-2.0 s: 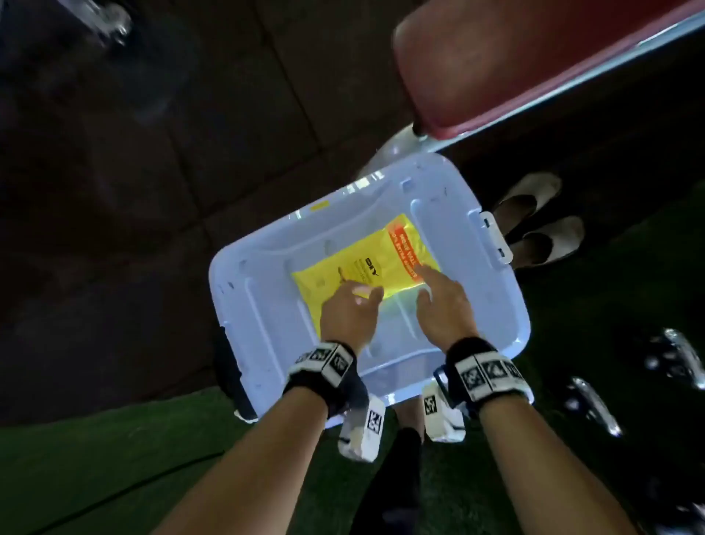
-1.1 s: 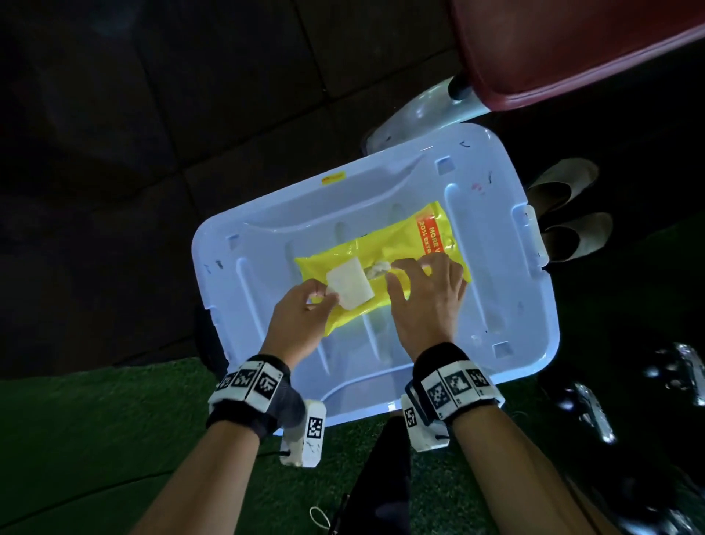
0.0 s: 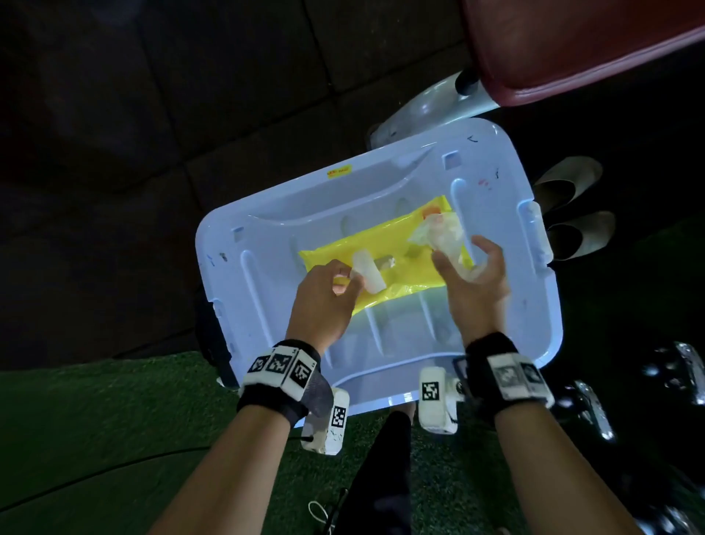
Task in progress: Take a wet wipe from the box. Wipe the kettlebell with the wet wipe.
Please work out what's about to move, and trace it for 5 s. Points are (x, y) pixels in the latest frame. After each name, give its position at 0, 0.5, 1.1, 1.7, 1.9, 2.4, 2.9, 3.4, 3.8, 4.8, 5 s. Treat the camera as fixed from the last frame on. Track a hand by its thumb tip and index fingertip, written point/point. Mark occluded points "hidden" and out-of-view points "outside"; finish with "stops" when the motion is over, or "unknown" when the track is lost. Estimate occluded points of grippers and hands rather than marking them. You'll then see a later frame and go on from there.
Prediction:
yellow wet wipe pack: (386, 256) (397, 263) (444, 318) hidden hidden hidden hidden hidden hidden hidden hidden
white wet wipe: (441, 235) (504, 276) (670, 503) (656, 471) (640, 462) (609, 423) (606, 426) (599, 431) (580, 435) (615, 419) (605, 420)
small black kettlebell with chrome handle: hidden hidden (669, 486) (581, 410) (582, 406) (575, 388) (576, 392) (578, 398) (578, 403) (581, 411) (581, 413)
left hand: (360, 271)/(358, 276) (433, 295)/(404, 253) (584, 429)/(587, 407) (559, 397)/(568, 381) (575, 402)/(572, 382) (580, 401)/(566, 357) (575, 396)/(567, 362) (574, 397)/(561, 354) (555, 404)/(543, 375) (615, 415)/(632, 410) (604, 415)/(623, 414)
right hand: (430, 249)/(462, 237) (533, 295)/(521, 281) (669, 503)/(698, 505) (661, 480)/(682, 486) (644, 466)/(658, 461) (606, 428)/(613, 424) (599, 435)/(610, 426) (602, 438)/(614, 438) (579, 439)/(590, 438) (580, 405)/(588, 408) (579, 405)/(587, 409)

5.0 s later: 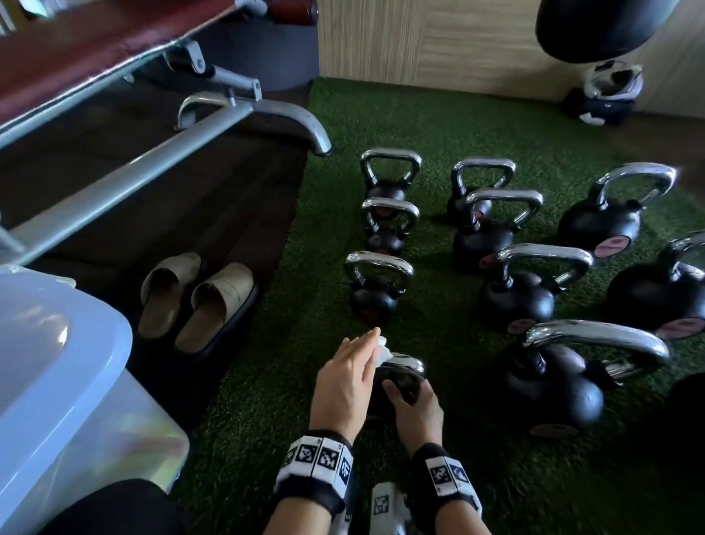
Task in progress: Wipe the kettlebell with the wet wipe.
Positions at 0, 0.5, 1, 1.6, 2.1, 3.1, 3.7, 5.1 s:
white wet wipe: (381, 352) (352, 349) (342, 383) (364, 358) (365, 355) (382, 397) (380, 423) (424, 360)
left hand: (374, 350)/(377, 328) (336, 344)/(343, 334) (330, 372)/(339, 371) (365, 356)/(367, 351) (370, 340)/(374, 343) (379, 400)/(381, 382) (381, 420)/(390, 403) (400, 412)/(374, 362)
right hand: (388, 382)/(398, 375) (390, 381)/(399, 375) (392, 380)/(399, 376) (408, 441)/(397, 419) (380, 387)/(389, 367) (376, 390)/(384, 372) (377, 393)/(385, 372) (425, 359)/(430, 354)

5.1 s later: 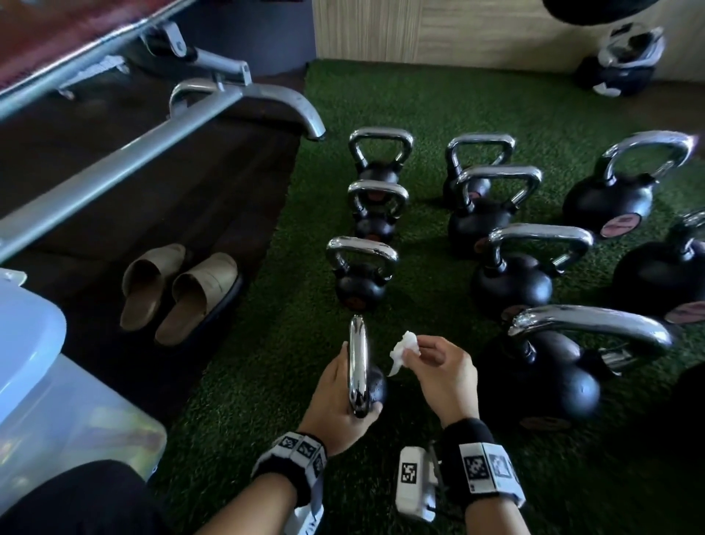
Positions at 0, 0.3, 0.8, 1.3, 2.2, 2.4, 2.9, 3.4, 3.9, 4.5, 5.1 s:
white wet wipe: (403, 351) (373, 350) (370, 339) (364, 330) (365, 396) (364, 398) (357, 390) (367, 341) (369, 335) (374, 334) (380, 334)
small black kettlebell with chrome handle: (362, 374) (359, 373) (360, 372) (359, 367) (355, 358) (355, 362) (354, 368) (360, 370) (363, 369) (352, 369) (351, 359)
left hand: (380, 405)/(355, 353) (373, 407)/(365, 338) (371, 408)/(361, 344) (371, 405)/(360, 342) (365, 405)/(366, 380) (367, 409)/(373, 365) (363, 418)/(371, 375) (363, 414)/(367, 339) (363, 415)/(357, 342) (330, 335)/(382, 300) (320, 348)/(322, 330)
right hand: (404, 349)/(409, 344) (374, 347)/(370, 358) (375, 332)/(371, 326) (369, 328)/(364, 316) (359, 383)/(357, 376) (357, 384)/(351, 383) (348, 388)/(342, 384) (362, 358)/(366, 347) (368, 337)/(372, 338) (343, 373)/(351, 398) (377, 369)/(375, 353)

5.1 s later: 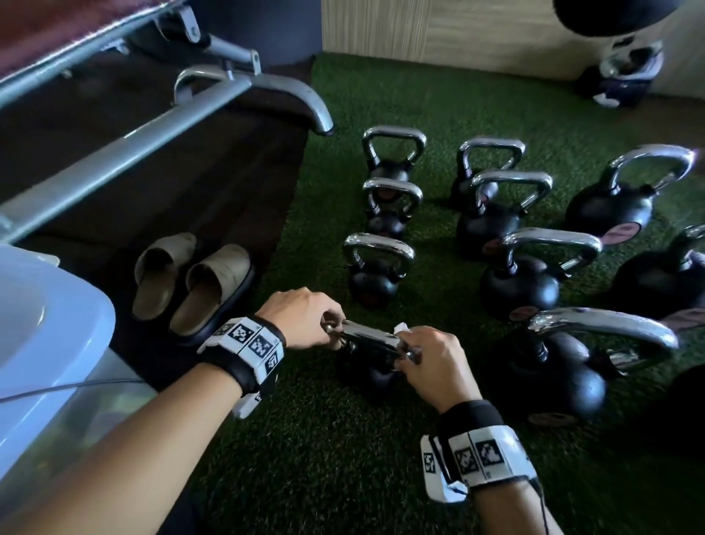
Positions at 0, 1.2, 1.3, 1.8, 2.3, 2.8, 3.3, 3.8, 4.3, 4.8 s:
white wet wipe: (401, 330) (396, 233) (398, 235) (381, 242) (394, 245) (418, 265) (419, 271) (383, 238) (371, 234) (353, 241)
small black kettlebell with chrome handle: (376, 270) (374, 269) (373, 268) (368, 266) (372, 269) (375, 268) (377, 267) (377, 251) (384, 265) (380, 265)
left hand: (343, 341)/(344, 324) (372, 291)/(362, 272) (371, 290)/(362, 267) (378, 291)/(365, 270) (380, 289)/(363, 267) (379, 289)/(363, 264) (354, 288)/(353, 266) (377, 240)/(384, 223) (368, 229)/(377, 217) (344, 238)/(355, 225)
right hand: (398, 363)/(395, 348) (406, 235)/(393, 226) (412, 238)/(395, 226) (390, 241)/(379, 235) (408, 246)/(396, 239) (422, 266)/(418, 262) (424, 276)/(422, 265) (389, 239)/(390, 225) (413, 279)/(413, 254) (390, 280)/(395, 269)

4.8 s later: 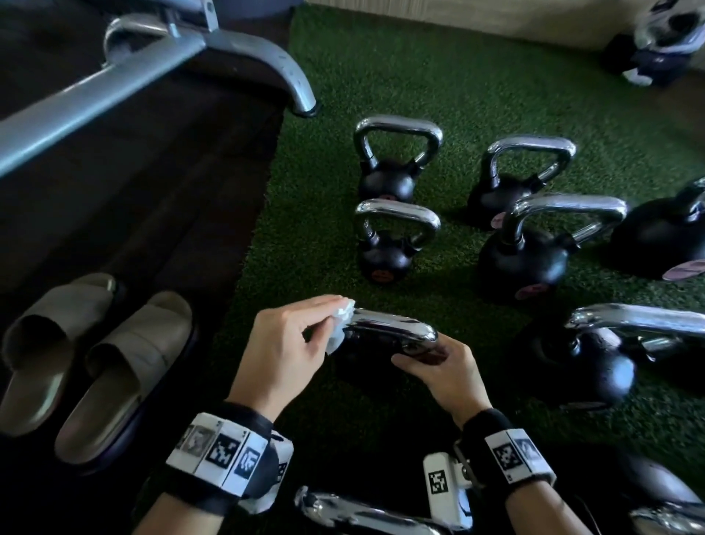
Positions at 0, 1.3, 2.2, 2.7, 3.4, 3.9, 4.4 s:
white wet wipe: (340, 323) (370, 302) (387, 290) (363, 343) (351, 355) (392, 303) (403, 311)
left hand: (327, 317)/(344, 297) (373, 300)/(377, 294) (380, 298)/(385, 280) (360, 352)/(359, 335) (353, 360)/(354, 347) (379, 303)/(386, 293) (392, 404)/(376, 309)
right hand: (395, 362)/(402, 343) (402, 381)/(388, 370) (383, 354)/(392, 325) (383, 356)/(391, 325) (395, 350)/(401, 316) (389, 324)/(395, 292) (398, 310)/(400, 303)

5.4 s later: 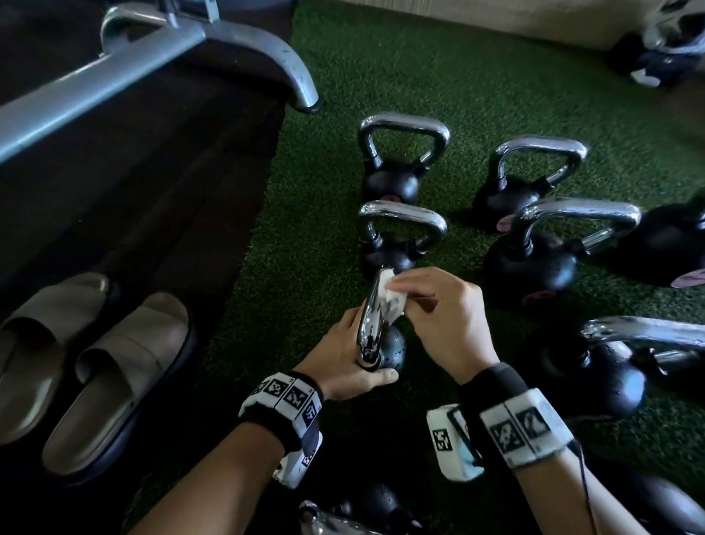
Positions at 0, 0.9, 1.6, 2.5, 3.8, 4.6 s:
white wet wipe: (391, 298) (372, 354) (379, 358) (402, 316) (417, 294) (475, 304)
small black kettlebell with chrome handle: (380, 330) (368, 309) (374, 334) (380, 342) (388, 340) (401, 338)
left hand: (398, 373)/(384, 301) (388, 361)/(382, 350) (386, 394)/(394, 338) (389, 391)/(393, 306) (392, 383)/(400, 302) (305, 299)/(343, 290)
right hand: (408, 302)/(395, 287) (376, 356)/(379, 344) (373, 357)/(362, 348) (388, 331)/(401, 318) (401, 309)/(384, 287) (455, 316)/(451, 282)

